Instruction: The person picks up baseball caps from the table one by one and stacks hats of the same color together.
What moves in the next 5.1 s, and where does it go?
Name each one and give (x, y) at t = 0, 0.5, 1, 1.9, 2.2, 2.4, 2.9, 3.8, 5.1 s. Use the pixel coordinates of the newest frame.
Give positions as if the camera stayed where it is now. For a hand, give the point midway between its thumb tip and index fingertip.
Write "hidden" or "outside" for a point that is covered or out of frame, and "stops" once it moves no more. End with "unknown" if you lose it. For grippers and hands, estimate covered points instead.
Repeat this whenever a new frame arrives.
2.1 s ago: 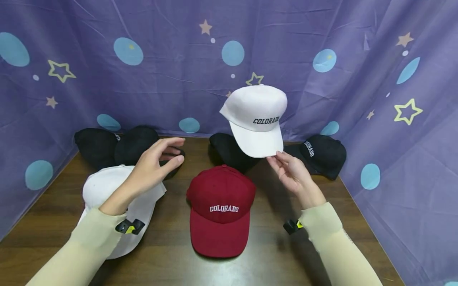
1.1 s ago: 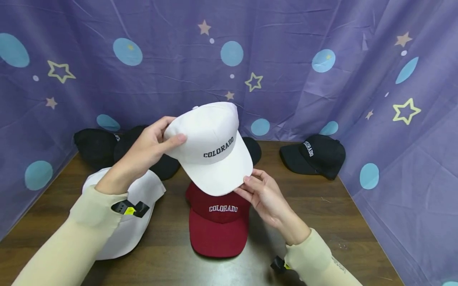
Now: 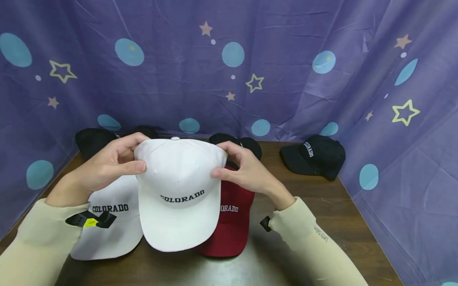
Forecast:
white baseball cap: (180, 191) (166, 199) (130, 200) (105, 210) (108, 211) (110, 211) (110, 213) (111, 210) (116, 211)
left hand: (146, 159) (135, 158) (101, 154) (82, 169) (86, 174) (87, 174) (88, 176) (89, 172) (152, 166)
right hand: (205, 163) (191, 169) (160, 169) (135, 180) (136, 182) (136, 183) (139, 185) (143, 183) (336, 145)

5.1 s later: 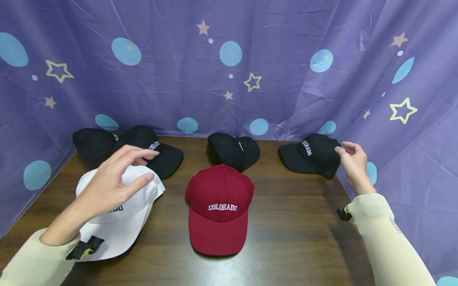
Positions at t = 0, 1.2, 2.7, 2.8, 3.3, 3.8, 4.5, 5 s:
black baseball cap: (313, 156) (313, 158) (303, 216) (303, 217) (297, 224) (301, 217) (300, 203) (300, 203)
left hand: (149, 166) (206, 190) (278, 187) (280, 192) (276, 207) (284, 192) (277, 175) (274, 176)
right hand: (334, 144) (328, 151) (327, 184) (327, 185) (321, 194) (320, 189) (309, 170) (307, 171)

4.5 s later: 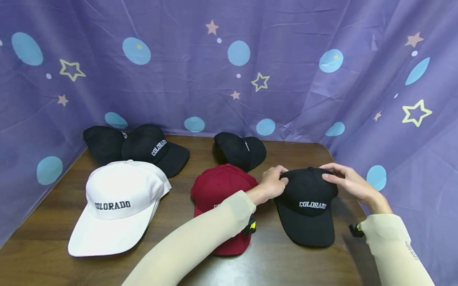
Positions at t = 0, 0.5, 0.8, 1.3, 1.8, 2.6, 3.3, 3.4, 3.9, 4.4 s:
black baseball cap: (239, 150) (239, 150) (239, 150) (239, 150) (239, 150) (243, 151) (242, 149) (241, 147) (260, 134) (269, 173)
left hand: (283, 176) (280, 177) (279, 175) (265, 150) (229, 140) (222, 147) (232, 142) (232, 140) (246, 120) (255, 152)
right hand: (316, 172) (314, 173) (316, 172) (324, 165) (318, 160) (288, 179) (287, 183) (288, 183) (298, 175) (305, 167)

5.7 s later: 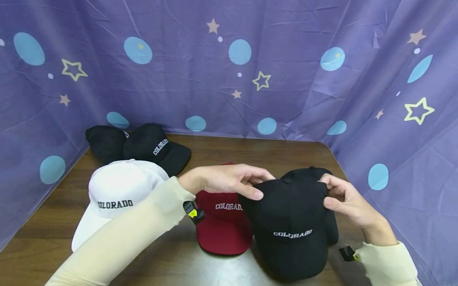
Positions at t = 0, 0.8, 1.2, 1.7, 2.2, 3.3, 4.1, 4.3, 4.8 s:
black baseball cap: (288, 226) (326, 210) (324, 208) (317, 208) (314, 207) (311, 204) (307, 199) stops
left hand: (265, 194) (297, 176) (296, 177) (291, 177) (286, 177) (282, 171) (228, 128) (197, 119) (145, 121)
right hand: (314, 199) (348, 179) (341, 183) (334, 184) (330, 186) (329, 184) (336, 173) (333, 166) (308, 166)

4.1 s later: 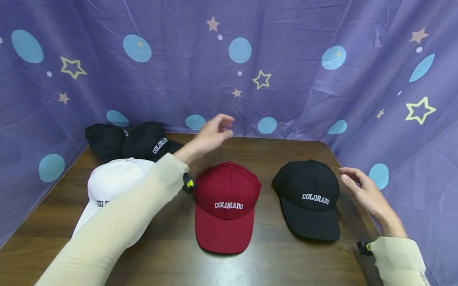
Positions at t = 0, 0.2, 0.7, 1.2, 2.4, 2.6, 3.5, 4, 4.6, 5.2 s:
black baseball cap: (151, 142) (151, 142) (151, 142) (154, 146) (160, 142) (158, 124) (224, 162) (240, 209) (251, 225) (289, 226)
left hand: (228, 127) (197, 118) (145, 119) (126, 128) (152, 121) (158, 101) (218, 133) (241, 178) (243, 197) (268, 191)
right hand: (336, 173) (334, 166) (308, 166) (298, 171) (297, 175) (298, 174) (293, 171) (274, 184) (281, 208) (320, 193)

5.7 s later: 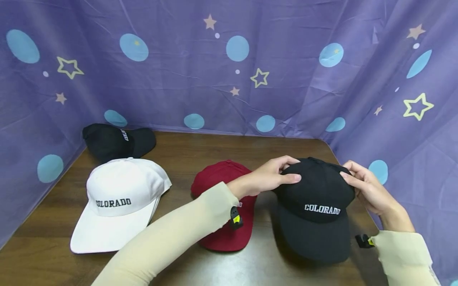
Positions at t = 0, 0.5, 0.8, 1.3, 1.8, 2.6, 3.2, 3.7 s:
black baseball cap: (315, 208) (317, 204) (311, 203) (309, 200) (306, 198) (306, 197) (302, 198) (302, 198)
left hand: (296, 172) (298, 172) (293, 171) (288, 169) (286, 167) (280, 164) (204, 120) (132, 108)
right hand: (336, 177) (332, 178) (326, 178) (324, 173) (322, 169) (323, 165) (315, 152) (293, 158)

